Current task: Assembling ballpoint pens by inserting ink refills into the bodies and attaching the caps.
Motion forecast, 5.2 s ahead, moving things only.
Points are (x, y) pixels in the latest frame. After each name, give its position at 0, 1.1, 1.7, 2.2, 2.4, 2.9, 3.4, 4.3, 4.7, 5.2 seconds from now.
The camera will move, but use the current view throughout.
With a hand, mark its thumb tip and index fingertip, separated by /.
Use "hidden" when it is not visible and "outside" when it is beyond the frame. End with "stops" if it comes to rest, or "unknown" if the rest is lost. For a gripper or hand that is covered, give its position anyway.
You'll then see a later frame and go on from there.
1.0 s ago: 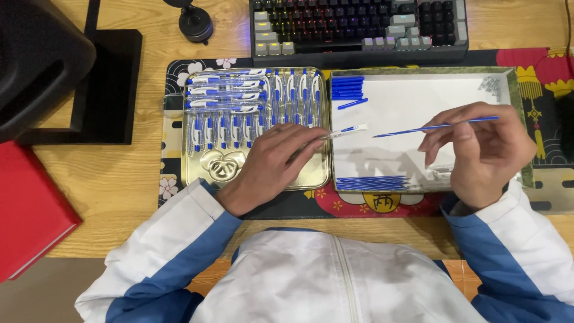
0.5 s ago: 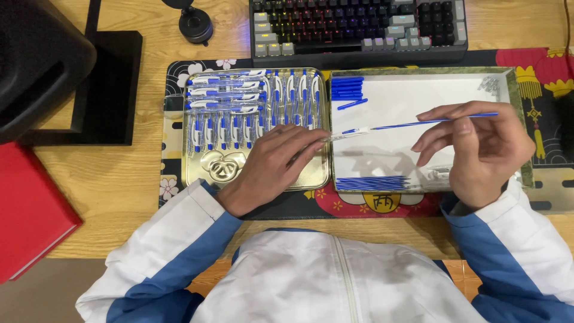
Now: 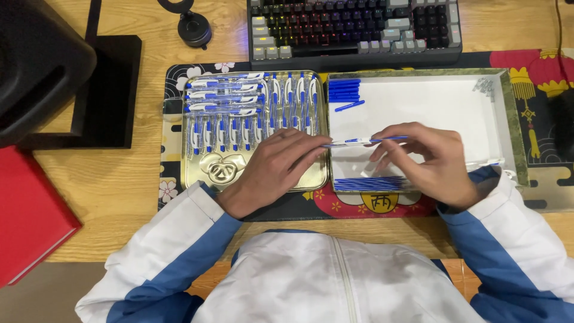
short blue pen plunger cap: (350, 106) (350, 106) (379, 141) (392, 136) (389, 139) (390, 140) (391, 141) (378, 155) (378, 155) (379, 161)
right hand: (383, 143)/(378, 140) (361, 149)/(354, 118) (369, 148)/(370, 137) (387, 135)/(385, 130) (385, 140)/(378, 139) (382, 145)/(375, 139) (383, 146)/(375, 141) (373, 163)/(360, 140) (372, 161)/(354, 149) (372, 168)/(356, 147)

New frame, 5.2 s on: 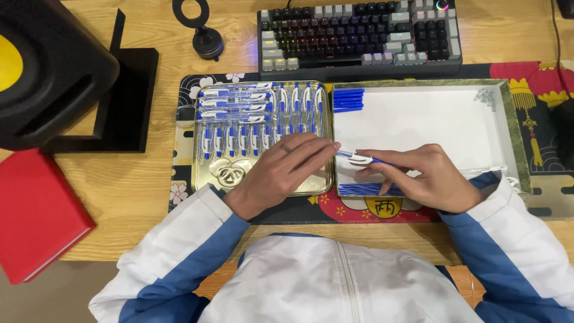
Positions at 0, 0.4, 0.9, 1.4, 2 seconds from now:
left hand: (322, 159)/(335, 145) (317, 150)/(331, 137) (314, 151)/(331, 138) (323, 165)/(338, 148) (324, 166)/(342, 151)
right hand: (375, 172)/(359, 152) (382, 168)/(364, 152) (390, 163)/(370, 166) (376, 170)/(359, 180) (377, 179)/(355, 158)

